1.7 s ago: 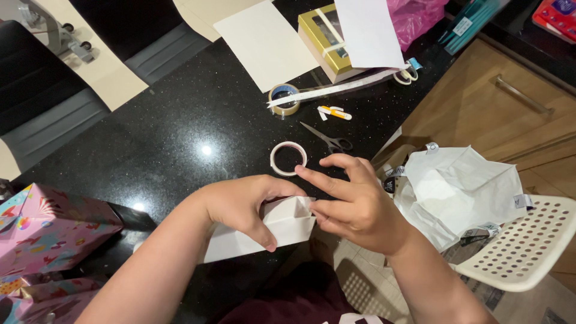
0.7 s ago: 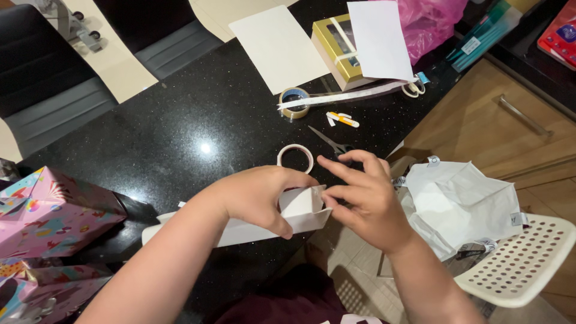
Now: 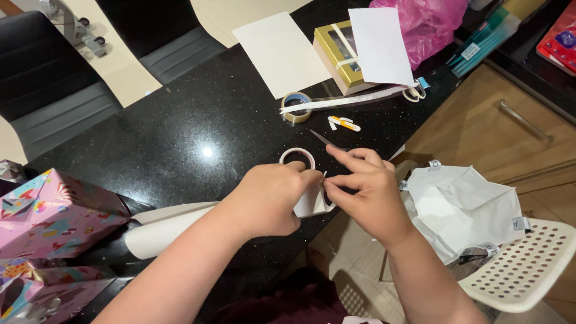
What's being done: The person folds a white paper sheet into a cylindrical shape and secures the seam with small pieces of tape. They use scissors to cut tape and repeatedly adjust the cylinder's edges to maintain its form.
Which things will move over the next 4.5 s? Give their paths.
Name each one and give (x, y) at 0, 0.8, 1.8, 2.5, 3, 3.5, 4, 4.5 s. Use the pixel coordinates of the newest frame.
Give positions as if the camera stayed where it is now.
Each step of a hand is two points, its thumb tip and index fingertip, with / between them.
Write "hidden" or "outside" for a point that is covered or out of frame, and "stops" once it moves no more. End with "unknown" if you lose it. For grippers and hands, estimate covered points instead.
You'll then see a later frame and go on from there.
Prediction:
white paper wrapped into a tube: (220, 219) (224, 219) (241, 222) (261, 200) (255, 201) (260, 206) (259, 202) (264, 201)
small white tape backing scrap: (325, 175) (329, 176) (340, 166) (283, 173) (283, 172) (295, 173) (307, 174) (319, 174)
left hand: (290, 216)/(318, 182) (294, 219)/(320, 181) (285, 219)/(303, 171) (280, 225)/(292, 163) (276, 223)/(286, 161) (278, 223)/(289, 176) (277, 225)/(292, 183) (283, 227)/(302, 190)
right hand: (328, 188)/(328, 180) (329, 187)/(333, 181) (346, 166)/(345, 165) (301, 183)/(296, 173) (303, 188)/(291, 176) (292, 216)/(294, 184) (293, 221)/(300, 189) (296, 221)/(307, 190)

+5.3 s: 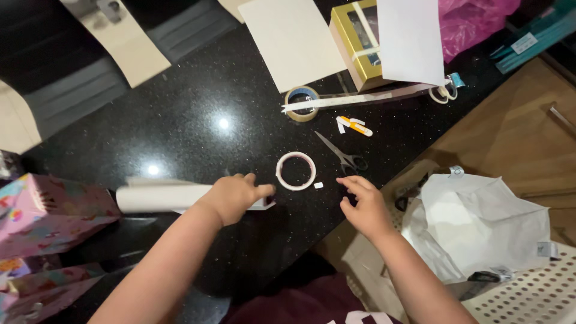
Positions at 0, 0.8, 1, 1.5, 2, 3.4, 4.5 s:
white tape roll: (295, 171) (286, 165) (298, 151) (295, 145) (304, 148) (317, 165) (278, 175)
black-handled scissors: (342, 156) (340, 159) (339, 162) (345, 162) (357, 153) (365, 167) (337, 165)
left hand: (239, 203)/(273, 190) (295, 187)/(304, 176) (295, 172)/(307, 143) (297, 165)/(293, 125) (306, 171)/(304, 122) (317, 179)/(334, 151) (285, 199)/(299, 157)
right hand: (344, 199)/(338, 179) (338, 184)/(350, 171) (343, 182)/(353, 168) (356, 178)/(350, 169) (383, 189)/(361, 156) (384, 184)/(367, 166) (305, 171)/(303, 167)

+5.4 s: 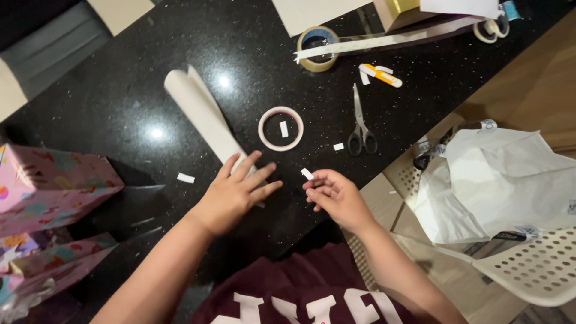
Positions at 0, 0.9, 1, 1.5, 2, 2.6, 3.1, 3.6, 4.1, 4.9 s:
white paper wrapped into a tube: (214, 129) (207, 133) (206, 134) (212, 131) (212, 133) (214, 132) (215, 132) (212, 133) (216, 132) (213, 145)
small white piece of tape: (307, 174) (256, 202) (254, 203) (250, 204) (253, 204) (248, 205) hidden hidden hidden hidden
left hand: (256, 202)/(276, 182) (243, 207)/(238, 206) (243, 208)/(237, 208) (246, 211)/(243, 209) (246, 209)/(244, 209) (248, 210)/(245, 210) (251, 207)/(247, 214) (249, 205)/(246, 210) (248, 204)/(248, 209) (231, 199)/(253, 170)
right hand: (311, 191)/(310, 178) (261, 201)/(259, 207) (259, 202)/(257, 209) (256, 203)/(252, 210) (258, 202)/(255, 208) (252, 205)/(250, 210) (254, 207)/(254, 211) (253, 207)/(269, 213) (260, 229)/(250, 203) (257, 224)/(263, 209)

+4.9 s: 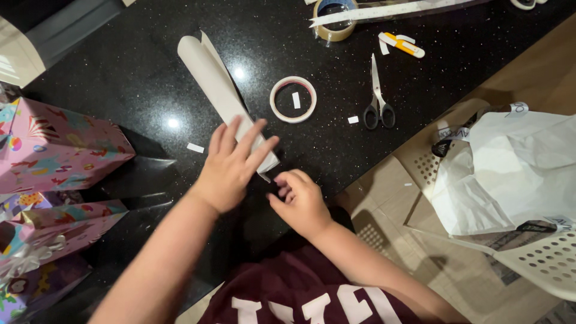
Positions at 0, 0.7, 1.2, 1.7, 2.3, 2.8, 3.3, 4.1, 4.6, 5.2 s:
left hand: (244, 167)/(267, 136) (258, 183)/(258, 182) stops
right hand: (270, 196)/(275, 181) (264, 179)/(278, 176) (264, 179)/(285, 181) (267, 179)/(287, 179) stops

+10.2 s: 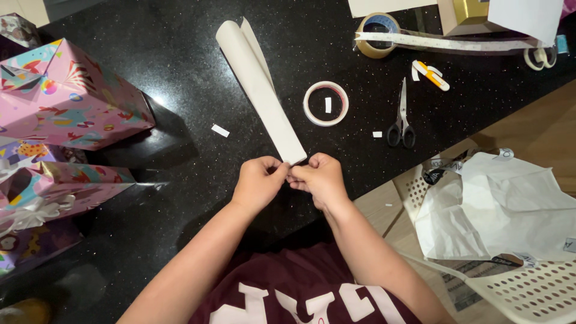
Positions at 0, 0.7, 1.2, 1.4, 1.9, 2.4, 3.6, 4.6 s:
left hand: (286, 164)/(284, 172) (284, 168)/(283, 169) (283, 168)/(285, 169) (287, 165)/(285, 170) (285, 160)/(284, 170) (284, 160)/(285, 169) (285, 163)/(282, 160) (286, 165)/(288, 162)
right hand: (292, 167)/(310, 167) (295, 171)/(299, 170) (291, 171)/(296, 171) (290, 173)/(297, 171) (294, 168)/(297, 168) (291, 168)/(293, 167) (293, 162)/(307, 164) (298, 158)/(313, 159)

